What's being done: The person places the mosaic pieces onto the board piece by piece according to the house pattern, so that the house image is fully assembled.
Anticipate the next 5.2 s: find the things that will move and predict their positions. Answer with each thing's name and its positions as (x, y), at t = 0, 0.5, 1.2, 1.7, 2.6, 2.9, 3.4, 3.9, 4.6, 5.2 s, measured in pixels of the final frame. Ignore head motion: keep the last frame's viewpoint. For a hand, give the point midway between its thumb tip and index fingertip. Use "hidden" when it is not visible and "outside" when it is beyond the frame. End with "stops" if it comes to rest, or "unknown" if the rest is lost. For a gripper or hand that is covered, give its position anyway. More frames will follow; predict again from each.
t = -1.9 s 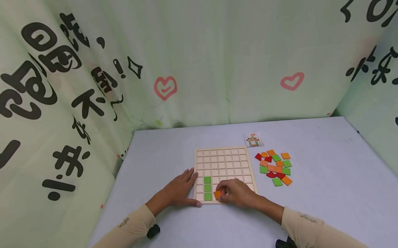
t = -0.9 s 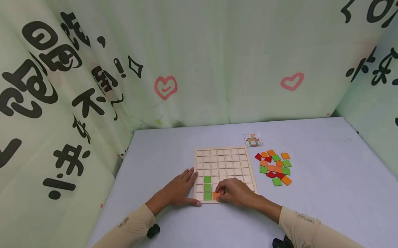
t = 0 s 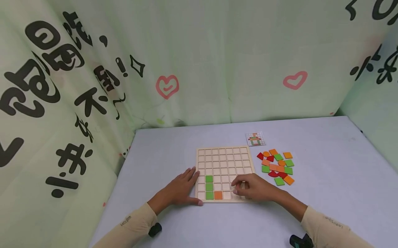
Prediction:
orange square tile: (289, 180) (289, 180) (288, 179) (288, 179) (276, 176) (270, 176) (255, 177) (239, 186) (228, 192) (227, 193)
right hand: (237, 189) (272, 179) (289, 178) (289, 179) (279, 174) (273, 173) (260, 177) (244, 185) (232, 192) (231, 192)

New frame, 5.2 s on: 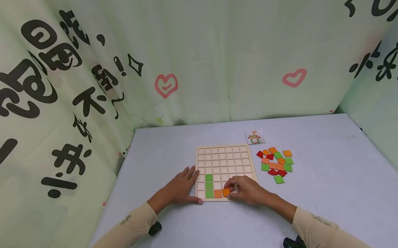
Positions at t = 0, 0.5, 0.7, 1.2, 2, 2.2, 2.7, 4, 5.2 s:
green square tile: (279, 179) (279, 179) (279, 179) (279, 179) (279, 179) (279, 179) (279, 179) (279, 179) (271, 176)
right hand: (231, 191) (231, 192) (231, 191) (231, 192) (231, 192) (232, 192) (246, 183) (280, 180) (273, 177)

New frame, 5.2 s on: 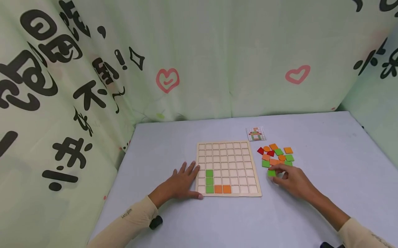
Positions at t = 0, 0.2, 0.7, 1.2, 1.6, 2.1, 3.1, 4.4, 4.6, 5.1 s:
green square tile: (272, 173) (267, 174) (255, 175) (244, 179) (240, 182) (236, 187) stops
right hand: (274, 174) (271, 173) (259, 175) (249, 178) (244, 182) (240, 187) (240, 188) (239, 187) (240, 186) (259, 167)

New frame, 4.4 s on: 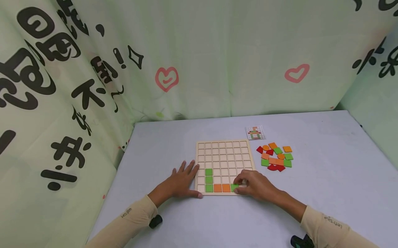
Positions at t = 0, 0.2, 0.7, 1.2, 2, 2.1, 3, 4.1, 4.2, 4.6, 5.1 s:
green square tile: (265, 163) (265, 163) (265, 163) (264, 161) (265, 162) (265, 162) (258, 167) (249, 170) (248, 171) (245, 172) (238, 177)
right hand: (239, 186) (240, 185) (258, 166) (267, 161) (267, 162) (267, 162) (260, 167) (252, 170) (252, 170) (249, 172) (243, 176)

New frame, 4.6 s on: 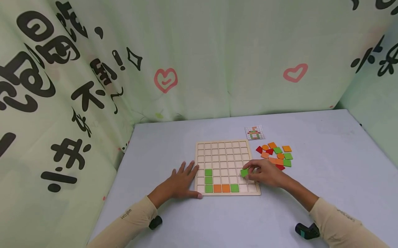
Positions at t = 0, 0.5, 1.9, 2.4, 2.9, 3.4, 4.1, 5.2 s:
green square tile: (244, 172) (238, 177) (233, 179) stops
right hand: (248, 172) (243, 176) (237, 178) (237, 179) (238, 178) (257, 168) (289, 161) (289, 163)

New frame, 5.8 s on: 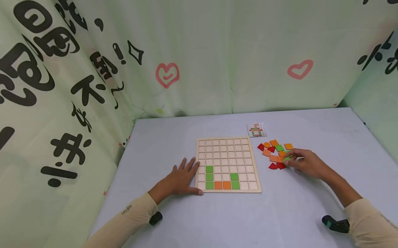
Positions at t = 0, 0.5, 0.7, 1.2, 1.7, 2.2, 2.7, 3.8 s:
green square tile: (287, 160) (276, 161) (271, 162) (260, 164) (252, 167) (245, 167) (240, 166) (234, 167)
right hand: (287, 159) (278, 161) (274, 162) (264, 165) (256, 166) (250, 166) (245, 166) (239, 166)

